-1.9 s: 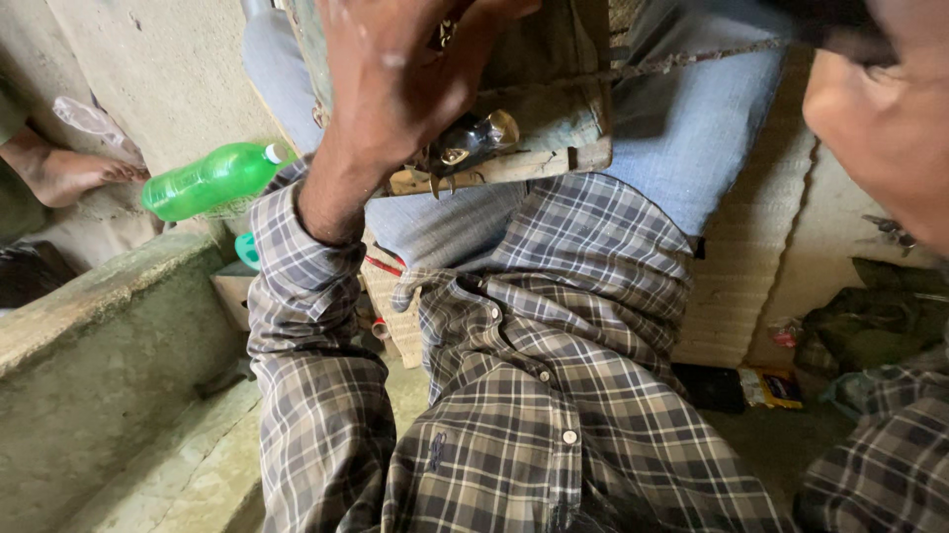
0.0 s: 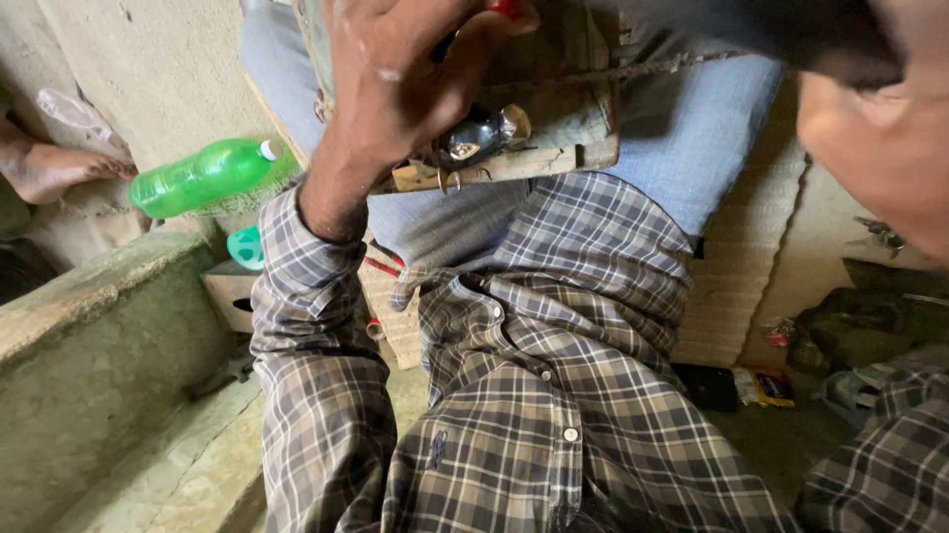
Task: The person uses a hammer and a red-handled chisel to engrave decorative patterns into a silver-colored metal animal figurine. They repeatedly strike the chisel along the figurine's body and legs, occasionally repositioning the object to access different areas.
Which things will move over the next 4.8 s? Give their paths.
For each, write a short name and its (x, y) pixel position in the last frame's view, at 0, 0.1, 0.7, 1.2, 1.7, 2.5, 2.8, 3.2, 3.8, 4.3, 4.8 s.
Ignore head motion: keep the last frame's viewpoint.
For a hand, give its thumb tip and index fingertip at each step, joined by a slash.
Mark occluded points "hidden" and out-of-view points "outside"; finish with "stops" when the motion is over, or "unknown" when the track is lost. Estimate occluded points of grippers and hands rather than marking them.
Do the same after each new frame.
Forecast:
dark wooden mallet: (771, 33) (889, 39) (884, 15) (885, 16) (894, 41) (829, 27) (676, 31) (691, 23) (670, 3) (605, 4) (620, 4)
red-handled chisel: (504, 7) (506, 8) (507, 18) (506, 23) (505, 27) (490, 26) (487, 30) (483, 35) (476, 48) (471, 65) (467, 82)
left hand: (490, 28)/(505, 18) (488, 28)/(504, 18) (486, 28)/(509, 2) (494, 38)/outside (481, 44)/outside (475, 39)/(487, 6) (493, 42)/(482, 23) (475, 49)/outside (491, 55)/outside (477, 72)/(475, 52) (483, 89)/(477, 51)
right hand: (821, 98)/(827, 79) (822, 97)/(827, 77) (825, 94)/(830, 62) (828, 91)/(832, 50) (818, 95)/(816, 42) (808, 94)/(798, 22) (806, 94)/(793, 15) (802, 90)/outside (782, 73)/outside (774, 59)/outside (765, 68)/outside

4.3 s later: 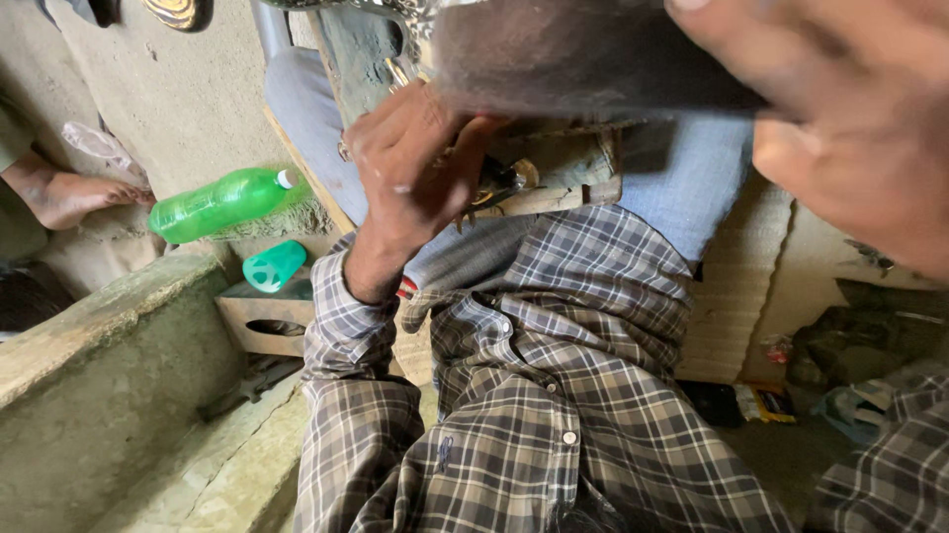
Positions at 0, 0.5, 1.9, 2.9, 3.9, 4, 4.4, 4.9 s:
dark wooden mallet: (608, 56) (622, 54) (609, 76) (596, 157) (842, 59) (866, 56) (706, 109) (768, 46)
red-handled chisel: (484, 108) (480, 122) hidden (460, 134) (516, 136) (517, 134) (524, 147) (525, 136)
left hand: (488, 111)/(487, 97) (494, 127)/(491, 96) (485, 147)/(491, 125) (445, 167)/(444, 126) (515, 145)/(522, 88) (515, 149)/(523, 87) (514, 157)/(536, 98) (514, 155)/(529, 91)
right hand: (764, 105)/(719, 4) (756, 110)/outside (776, 119)/(703, 28) (605, 234)/(635, 181) (752, 180)/(813, 125) (772, 173)/(832, 116) (816, 188)/(825, 114) (801, 154)/(810, 83)

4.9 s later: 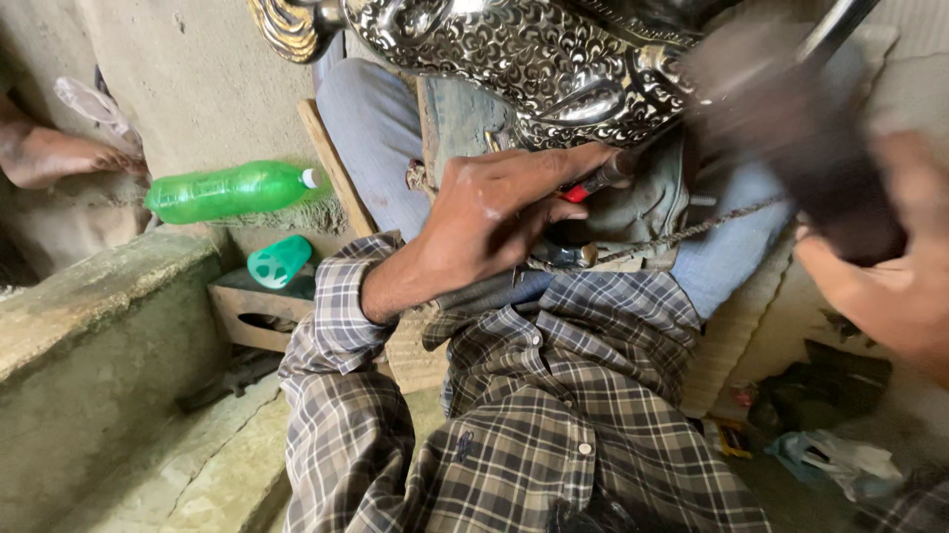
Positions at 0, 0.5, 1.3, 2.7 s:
dark wooden mallet: (793, 141) (740, 179) (794, 197) hidden
red-handled chisel: (581, 191) (584, 200) (602, 213) (506, 55)
left hand: (563, 203)/(597, 156) (562, 204)/(608, 160) (566, 216)/(623, 186) (525, 66)/(480, 41)
right hand: (805, 238)/(826, 182) (831, 251)/(837, 187) (877, 249)/(884, 190) unknown

